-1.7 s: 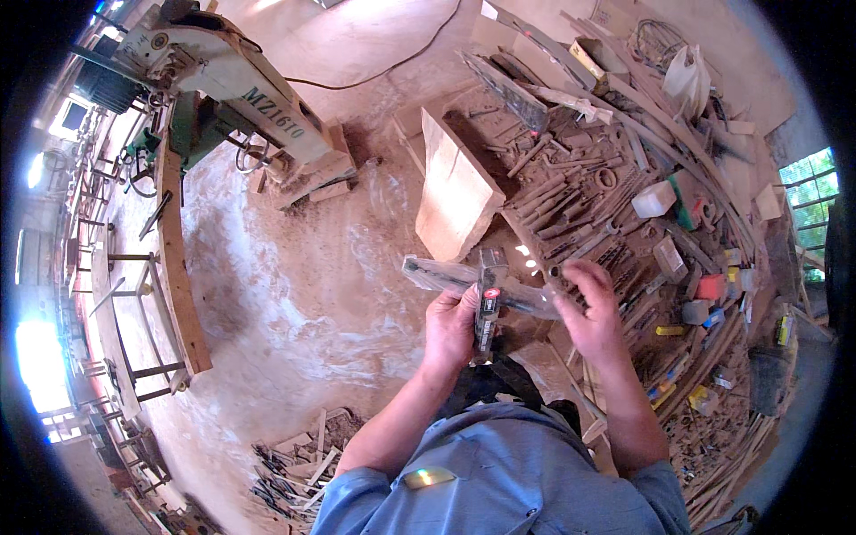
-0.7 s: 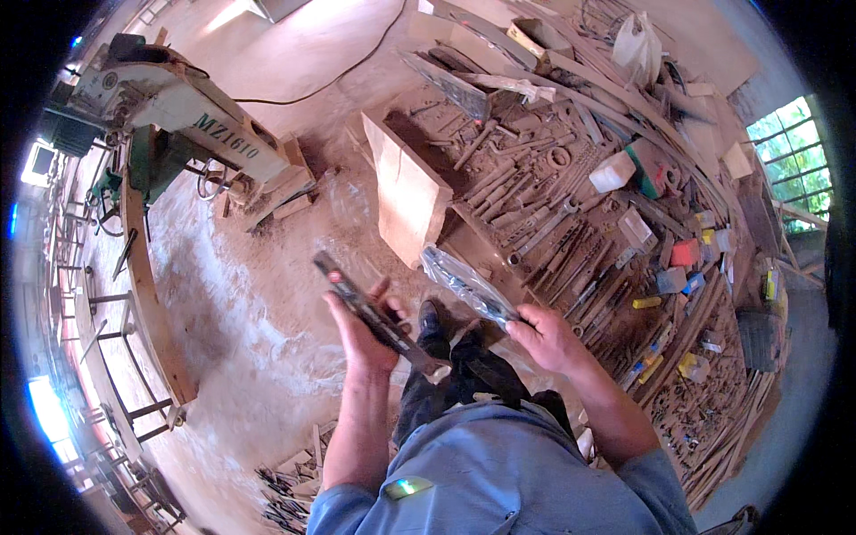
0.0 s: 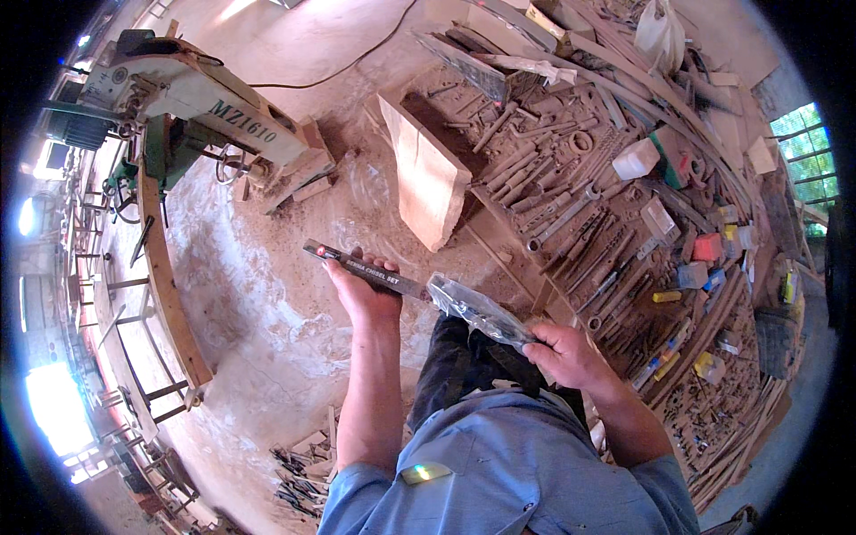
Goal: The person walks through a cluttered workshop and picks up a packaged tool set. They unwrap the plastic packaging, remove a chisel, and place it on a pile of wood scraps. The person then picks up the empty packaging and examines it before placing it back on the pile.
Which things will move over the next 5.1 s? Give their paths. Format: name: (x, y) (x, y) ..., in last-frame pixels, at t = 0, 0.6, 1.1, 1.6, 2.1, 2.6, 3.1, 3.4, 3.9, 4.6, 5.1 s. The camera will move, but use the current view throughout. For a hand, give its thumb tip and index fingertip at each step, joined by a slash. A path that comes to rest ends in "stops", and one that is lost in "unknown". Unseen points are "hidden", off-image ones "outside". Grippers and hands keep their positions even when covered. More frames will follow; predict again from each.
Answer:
black chisel set box: (369, 272) (377, 265) (413, 274) (436, 283) (438, 288) (439, 288) (442, 291) (449, 290) (438, 283) (436, 290) (386, 261)
chisel in clear plastic sleeve: (481, 314) (488, 318) (495, 305) (504, 297) (502, 296) (501, 294) (501, 292) (503, 290) (507, 297) (501, 304) (500, 299)
left hand: (324, 258)/(358, 253) (332, 248)/(367, 245) (429, 258)/(434, 255) (449, 261)/(452, 265) (447, 263)/(452, 270) (446, 261)/(451, 268) (447, 257)/(454, 268) (456, 263)/(460, 272) (457, 266)/(458, 271) (454, 270)/(457, 277) (354, 229)/(377, 233)
right hand: (526, 349)/(525, 344) (529, 346)/(526, 340) (543, 335)/(538, 335) (544, 329)/(540, 321) (541, 333)/(540, 318) (540, 328)/(539, 317) (536, 327)/(537, 317) (530, 322)/(529, 305) (543, 319)/(538, 309) (545, 327)/(555, 331) (546, 331)/(557, 332)

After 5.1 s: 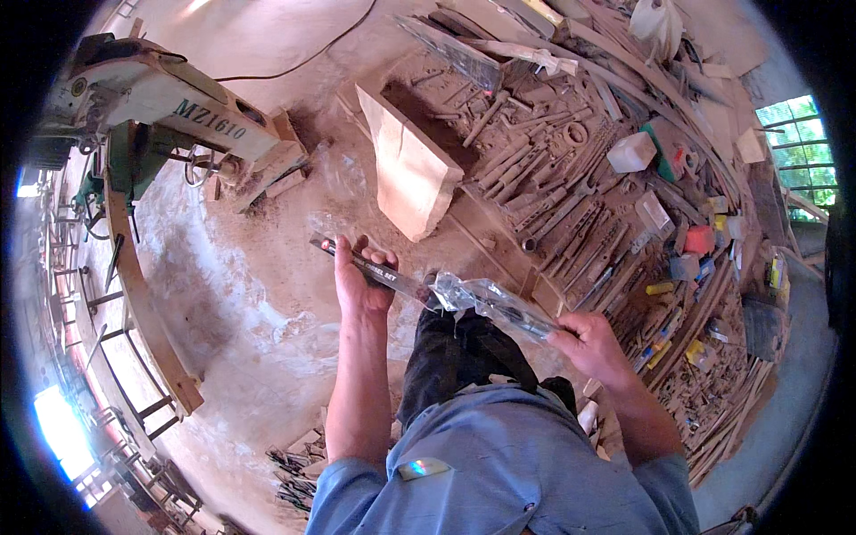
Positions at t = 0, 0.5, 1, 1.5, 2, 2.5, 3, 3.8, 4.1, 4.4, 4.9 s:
black chisel set box: (374, 270) (379, 270) (383, 269) (379, 263) (394, 270) (415, 270) (432, 261) (444, 271) (444, 269) (452, 266) (464, 265)
chisel in clear plastic sleeve: (499, 306) (498, 316) (499, 315) (501, 318) (524, 262) (476, 242) (516, 223) (510, 234) (529, 235) (522, 232) (464, 259)
left hand: (337, 238)/(362, 240) (335, 243)/(361, 246) (343, 242)/(370, 247) (337, 235)/(367, 240) (348, 240)/(381, 240) (367, 234)/(402, 237) (381, 231)/(412, 226) (393, 237)/(419, 237) (394, 238)/(417, 235) (411, 236)/(432, 237) (433, 254)/(455, 256)
right hand: (548, 338)/(558, 337) (540, 344)/(549, 341) (541, 344)/(553, 341) (551, 347)/(559, 347) (570, 321)/(561, 340) (520, 295)/(506, 319) (542, 273)/(525, 300) (538, 292)/(526, 310) (548, 289)/(527, 298) (547, 293)/(530, 312) (513, 327)/(510, 314)

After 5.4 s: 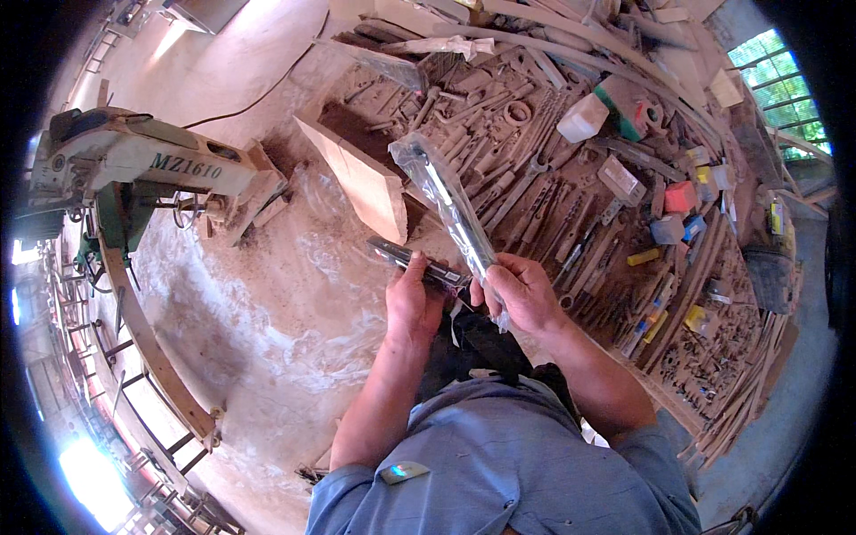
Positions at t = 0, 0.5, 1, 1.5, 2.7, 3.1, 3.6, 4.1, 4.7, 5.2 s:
black chisel set box: (420, 266) (399, 273) (376, 318) (377, 335) (407, 331) (348, 323) (337, 320) (327, 313) (346, 323) (359, 329)
chisel in clear plastic sleeve: (453, 218) (445, 230) (437, 247) (457, 242) (461, 260) (484, 293) (478, 314) (484, 325) (494, 341) (499, 351)
left hand: (413, 255)/(430, 256) (406, 263)/(417, 260) (452, 317)/(447, 288) (442, 324)/(439, 281) (432, 320)/(430, 296) (403, 305)/(402, 291) (395, 306)/(395, 293) (394, 311)/(404, 300) (415, 343)/(426, 331) (426, 358)/(442, 345)
right hand: (488, 268)/(474, 282) (481, 278)/(467, 292) (474, 280)/(462, 306) (489, 282)/(476, 305) (498, 321)/(486, 332) (550, 351)/(555, 344) (538, 354)/(539, 357) (550, 361)/(552, 350) (555, 360)/(564, 349) (559, 361)/(563, 354)

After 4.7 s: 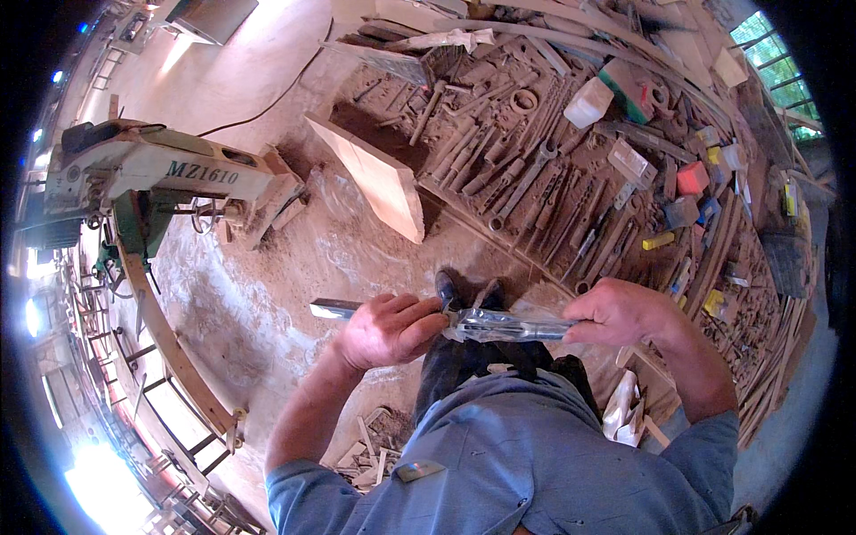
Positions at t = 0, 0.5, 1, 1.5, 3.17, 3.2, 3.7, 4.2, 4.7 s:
black chisel set box: (361, 312) (373, 319) (383, 334) (394, 337) (472, 327) (475, 320) (482, 306) (479, 319) (472, 281)
chisel in clear plastic sleeve: (508, 326) (513, 336) (507, 345) (501, 334) (512, 320) (510, 315) hidden hidden hidden
left hand: (430, 331)/(440, 317) (441, 346)/(456, 331) (450, 356)/(461, 334) (469, 349)/(480, 322) (495, 327)/(491, 292) (496, 323)/(490, 290) (502, 307)/(498, 288) (509, 281)/(518, 274) (506, 219)/(514, 215)
right hand: (570, 343)/(579, 333) (574, 344)/(578, 337) (556, 358)/(572, 342) (520, 343)/(531, 332) (511, 338)/(503, 320) (512, 333)/(504, 313) (522, 305)/(520, 295) (537, 296)/(540, 283) (530, 238)/(535, 226)

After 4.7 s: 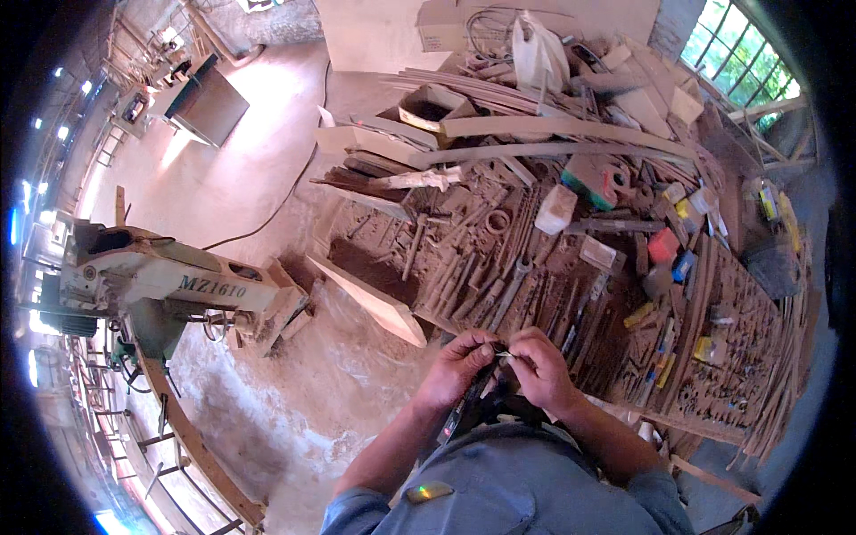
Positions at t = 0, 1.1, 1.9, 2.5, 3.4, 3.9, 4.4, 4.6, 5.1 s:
black chisel set box: (468, 393) (340, 223) (369, 168) (371, 165) (377, 156) stops
long tool wrapped in tan paper: (421, 178) (421, 178) (421, 178) (421, 178) (421, 178) (421, 178) (421, 178) (398, 191) (409, 181)
left hand: (488, 347)/(494, 342) (408, 234)/(405, 221) (417, 181)/(417, 174) (418, 186)/(420, 174) (418, 187)/(423, 179) (343, 167)/(340, 167) (350, 174)/(354, 169) (349, 173)/(353, 171) (344, 163)/(347, 163)
right hand: (509, 360)/(512, 351) (486, 290)/(485, 285) (504, 320)/(508, 319) (508, 325)/(513, 323) (507, 329)/(513, 328) (512, 324)/(516, 322) (418, 217)/(429, 184) (422, 208)/(427, 202) (437, 193)/(446, 198)

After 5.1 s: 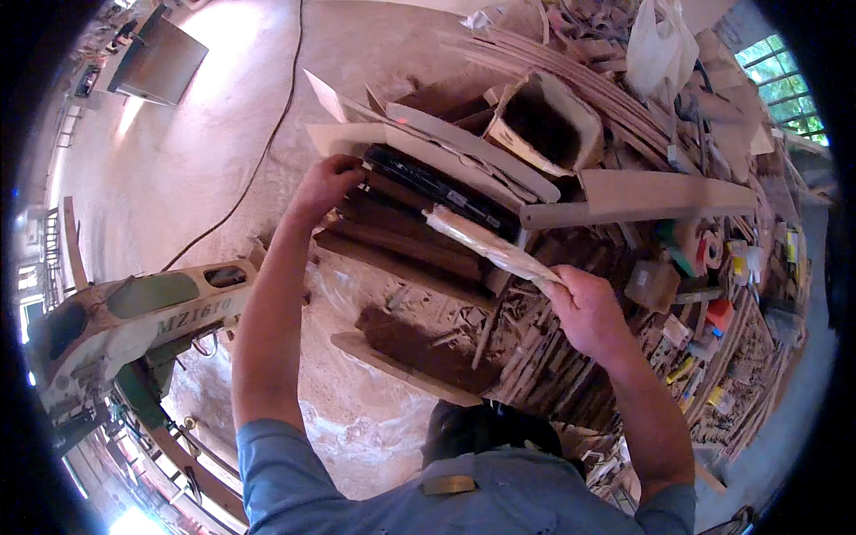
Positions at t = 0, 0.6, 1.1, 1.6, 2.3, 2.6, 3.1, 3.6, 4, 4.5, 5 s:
long tool wrapped in tan paper: (495, 249) (516, 249) (504, 232) (505, 236) (521, 245) stops
dusty black chisel set box: (415, 210) (415, 210) (416, 217) (406, 214) (382, 329) (480, 435) (548, 484) (551, 511) (553, 518) (549, 522) (541, 524)
left hand: (360, 172)/(362, 166) (359, 185)/(357, 178) (354, 193)/(358, 196) (338, 182)/(344, 179) (257, 273)/(260, 231) (330, 383)/(323, 335) (415, 459)/(407, 404) (436, 478)/(419, 439) (439, 492)/(428, 456) (439, 489)/(427, 457) (427, 481)/(419, 459)
right hand: (546, 287)/(553, 288) (554, 301)/(551, 294) (538, 283)/(545, 264) (550, 297)/(566, 257) (565, 340)/(573, 291) (567, 377)/(553, 348) (604, 412)/(600, 382) (597, 432)/(604, 414) (601, 436)/(610, 421) (601, 442)/(607, 427) (592, 449)/(600, 427)

